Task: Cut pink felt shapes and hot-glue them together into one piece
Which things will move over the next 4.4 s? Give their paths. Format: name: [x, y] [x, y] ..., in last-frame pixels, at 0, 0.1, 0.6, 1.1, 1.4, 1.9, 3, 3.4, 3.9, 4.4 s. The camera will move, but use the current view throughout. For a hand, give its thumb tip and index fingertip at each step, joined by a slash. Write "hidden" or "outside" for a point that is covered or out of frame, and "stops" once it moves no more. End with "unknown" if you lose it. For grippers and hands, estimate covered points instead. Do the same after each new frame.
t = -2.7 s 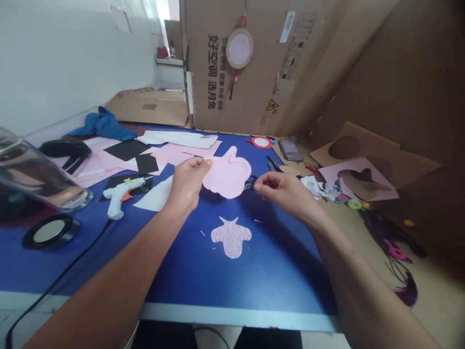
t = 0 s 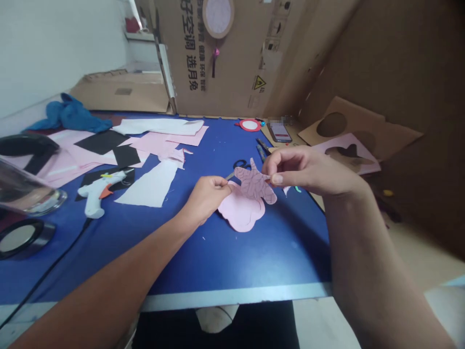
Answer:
small pink butterfly cutout with drawn lines: [255, 184] [255, 187] [240, 205] [240, 206] [246, 204] [236, 210] stops
left hand: [237, 185]/[233, 194] [237, 186]/[232, 197] [230, 189]/[228, 196] [228, 190]/[226, 196] [227, 189]/[226, 196] [227, 191]/[227, 197] [228, 193]/[225, 200] [222, 187]/[220, 194] [220, 194]/[228, 200] [220, 232]/[226, 240]
right hand: [266, 182]/[272, 182] [262, 186]/[269, 185] [246, 200]/[249, 200] [248, 202]/[253, 201] [256, 199]/[263, 198] [248, 206]/[253, 204] [241, 202]/[247, 204] stops

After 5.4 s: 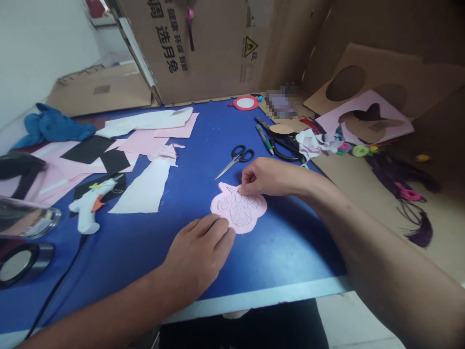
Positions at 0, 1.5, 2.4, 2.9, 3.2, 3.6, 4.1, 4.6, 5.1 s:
left hand: [223, 234]/[233, 235] [233, 237]/[239, 218] [222, 226]/[222, 210] [198, 220]/[207, 210] [198, 220]/[208, 211] [199, 219]/[207, 211] [200, 218]/[209, 211] [200, 216]/[209, 210] [234, 240]/[237, 221]
right hand: [244, 193]/[251, 195] [246, 174]/[251, 177] [244, 171]/[248, 175] [237, 176]/[246, 179] [236, 176]/[245, 179] [238, 176]/[246, 179] [239, 174]/[245, 179] [237, 175]/[245, 178] [236, 184]/[243, 185]

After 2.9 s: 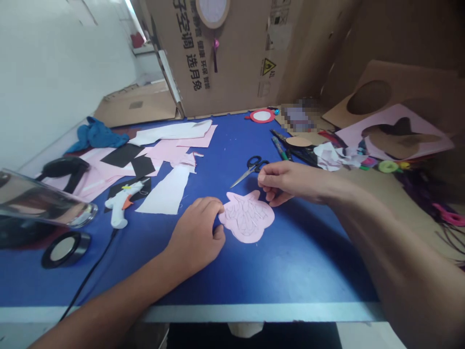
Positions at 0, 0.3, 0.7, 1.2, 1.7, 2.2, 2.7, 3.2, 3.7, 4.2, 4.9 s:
left hand: [214, 224]/[224, 215] [214, 224]/[224, 216] [215, 223]/[224, 216] [216, 223]/[225, 216] [216, 221]/[225, 216] [249, 247]/[252, 229] stops
right hand: [254, 185]/[263, 188] [252, 185]/[261, 188] [255, 184]/[262, 188] [256, 183]/[261, 188] [254, 183]/[262, 187] [252, 192]/[259, 194] [254, 194]/[258, 193] [250, 198]/[259, 195] [251, 197]/[258, 195] [252, 196]/[260, 195] [257, 210]/[258, 198]

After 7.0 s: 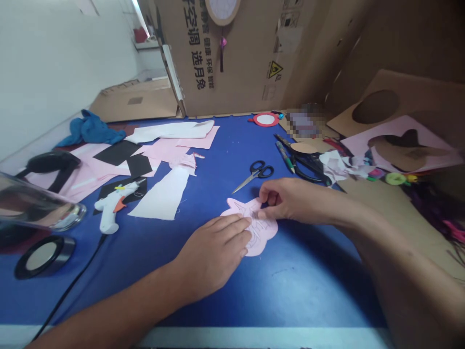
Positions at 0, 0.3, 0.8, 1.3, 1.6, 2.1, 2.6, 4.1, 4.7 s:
left hand: [244, 248]/[253, 239] [241, 245]/[253, 240] [221, 219]/[232, 209] [215, 213]/[222, 206] [211, 214]/[216, 204] [220, 231]/[222, 209] [221, 232]/[223, 212] stops
right hand: [259, 213]/[264, 206] [270, 183]/[264, 182] [261, 186]/[252, 182] [265, 188]/[260, 186] [266, 188]/[263, 187] [274, 207]/[273, 200] [273, 206]/[272, 201] [302, 248]/[274, 250] [287, 252]/[261, 252]

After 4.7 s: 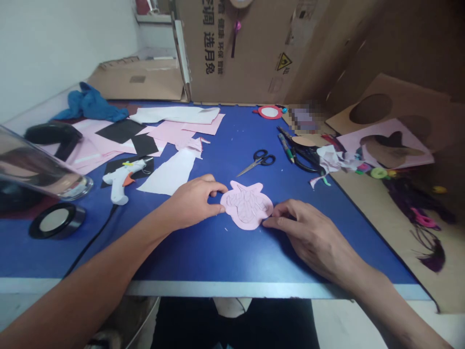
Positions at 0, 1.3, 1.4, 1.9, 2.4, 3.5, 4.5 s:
right hand: [283, 225]/[260, 225] [288, 227]/[261, 226] [286, 226]/[260, 226] [284, 226]/[259, 226] [299, 199]/[290, 195] [284, 202]/[276, 197] [285, 201]/[275, 198]

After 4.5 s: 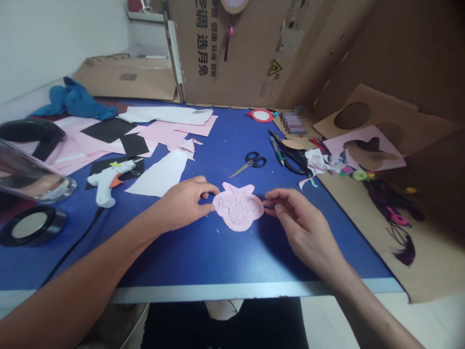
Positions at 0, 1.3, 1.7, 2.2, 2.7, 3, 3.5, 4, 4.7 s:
left hand: [212, 205]/[219, 197] [211, 205]/[219, 198] [211, 205]/[218, 197] [211, 204]/[218, 198] [211, 206]/[218, 198] [211, 206]/[218, 197] [212, 205]/[218, 197] [218, 206]/[224, 204] [207, 208]/[225, 207]
right hand: [275, 202]/[266, 199] [287, 217]/[281, 232] [271, 237]/[283, 250] [266, 234]/[280, 248] [272, 229]/[280, 245] [279, 222]/[256, 218] [274, 222]/[251, 217] stops

